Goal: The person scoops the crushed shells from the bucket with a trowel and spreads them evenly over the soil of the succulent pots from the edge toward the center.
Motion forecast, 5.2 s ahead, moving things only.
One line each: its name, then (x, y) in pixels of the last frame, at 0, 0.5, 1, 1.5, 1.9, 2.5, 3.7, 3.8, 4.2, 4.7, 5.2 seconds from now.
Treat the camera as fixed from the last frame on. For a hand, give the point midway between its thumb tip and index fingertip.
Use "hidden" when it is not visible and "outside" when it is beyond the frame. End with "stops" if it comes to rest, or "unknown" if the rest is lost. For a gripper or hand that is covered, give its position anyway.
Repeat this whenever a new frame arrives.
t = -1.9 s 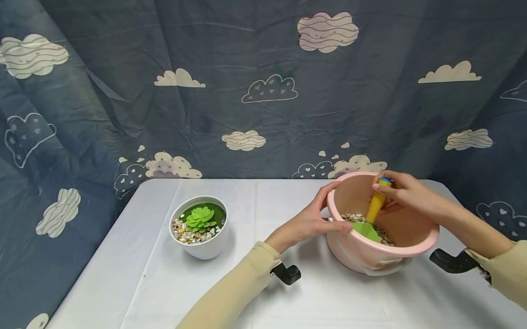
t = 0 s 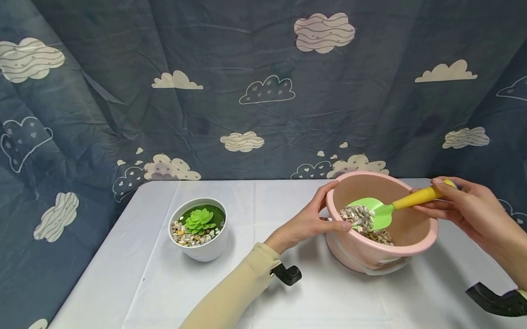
green trowel with yellow handle: (395, 205) (405, 203) (413, 204) (413, 205) (410, 204) (391, 201) (342, 195) (339, 195) (324, 197) (297, 199) (273, 208)
left hand: (349, 201) (348, 201) (348, 202) (346, 201) (335, 198) (315, 194) (262, 193) (255, 193) (231, 197) (199, 209) (197, 220)
right hand: (433, 184) (450, 185) (463, 188) (467, 193) (467, 191) (444, 187) (391, 178) (386, 178) (370, 179) (339, 181) (312, 187)

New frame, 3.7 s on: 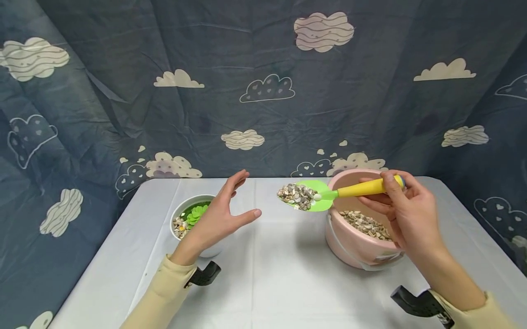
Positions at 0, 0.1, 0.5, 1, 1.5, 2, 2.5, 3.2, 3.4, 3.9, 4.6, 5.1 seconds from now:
green trowel with yellow handle: (340, 192) (337, 192) (322, 194) (296, 196) (272, 204) (264, 203) (254, 203) (239, 197) (235, 195) (233, 194) (223, 192) (220, 192)
left hand: (261, 190) (255, 190) (231, 194) (200, 205) (198, 216) stops
right hand: (388, 175) (384, 175) (367, 176) (338, 178) (311, 184) (302, 182) (289, 182) (271, 176) (266, 175) (260, 172) (246, 170) (242, 170)

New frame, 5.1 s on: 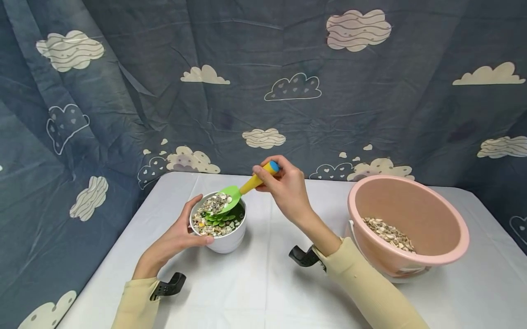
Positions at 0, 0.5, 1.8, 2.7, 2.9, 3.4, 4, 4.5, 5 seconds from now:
right hand: (265, 169) (264, 167) (268, 166) (269, 167) (268, 166) (268, 167) (266, 167) (269, 168) (278, 170)

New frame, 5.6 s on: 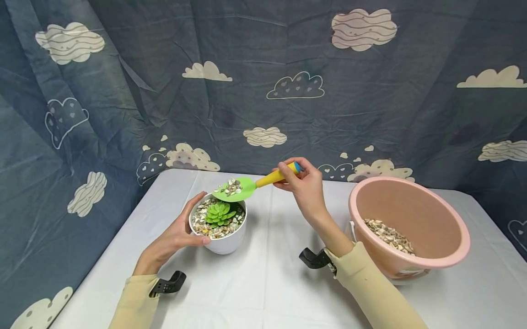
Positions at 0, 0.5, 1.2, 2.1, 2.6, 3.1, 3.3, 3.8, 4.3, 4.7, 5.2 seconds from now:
green trowel with yellow handle: (257, 184) (253, 182) (253, 183) (256, 184) (264, 186) (278, 191) (290, 194) (330, 202) (381, 203) (430, 197) (447, 198)
left hand: (216, 214) (216, 214) (217, 214) (217, 214) (217, 215) (213, 209) (211, 204) (216, 198) (244, 189) (290, 195) (336, 204)
right hand: (287, 165) (284, 169) (284, 175) (286, 180) (298, 178) (320, 183) (336, 186) (383, 192) (443, 197) (498, 189) (511, 186)

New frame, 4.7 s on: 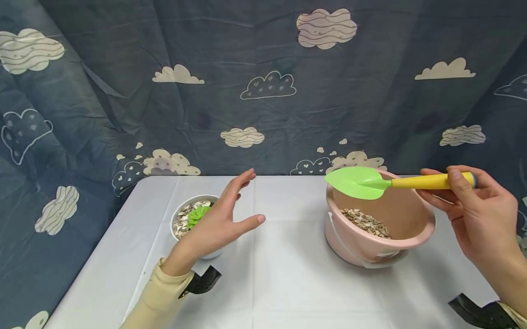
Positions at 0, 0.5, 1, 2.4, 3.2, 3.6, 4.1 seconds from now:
green trowel with yellow handle: (395, 184) (411, 183) (395, 189) (377, 190) (380, 189) (386, 197) (390, 198)
left hand: (267, 192) (312, 197) (343, 194) (350, 196) stops
right hand: (451, 171) (462, 167) (427, 174) (395, 178) (394, 182) (399, 190) (400, 186)

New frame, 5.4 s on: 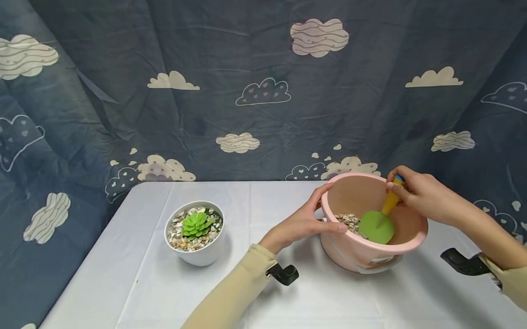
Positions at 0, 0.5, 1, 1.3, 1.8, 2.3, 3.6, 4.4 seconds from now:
green trowel with yellow handle: (386, 210) (386, 211) (378, 222) (375, 221) (371, 218) (366, 215) (369, 204) (380, 204)
right hand: (391, 187) (391, 187) (383, 195) (380, 194) (375, 191) (372, 188) (391, 175) (410, 177)

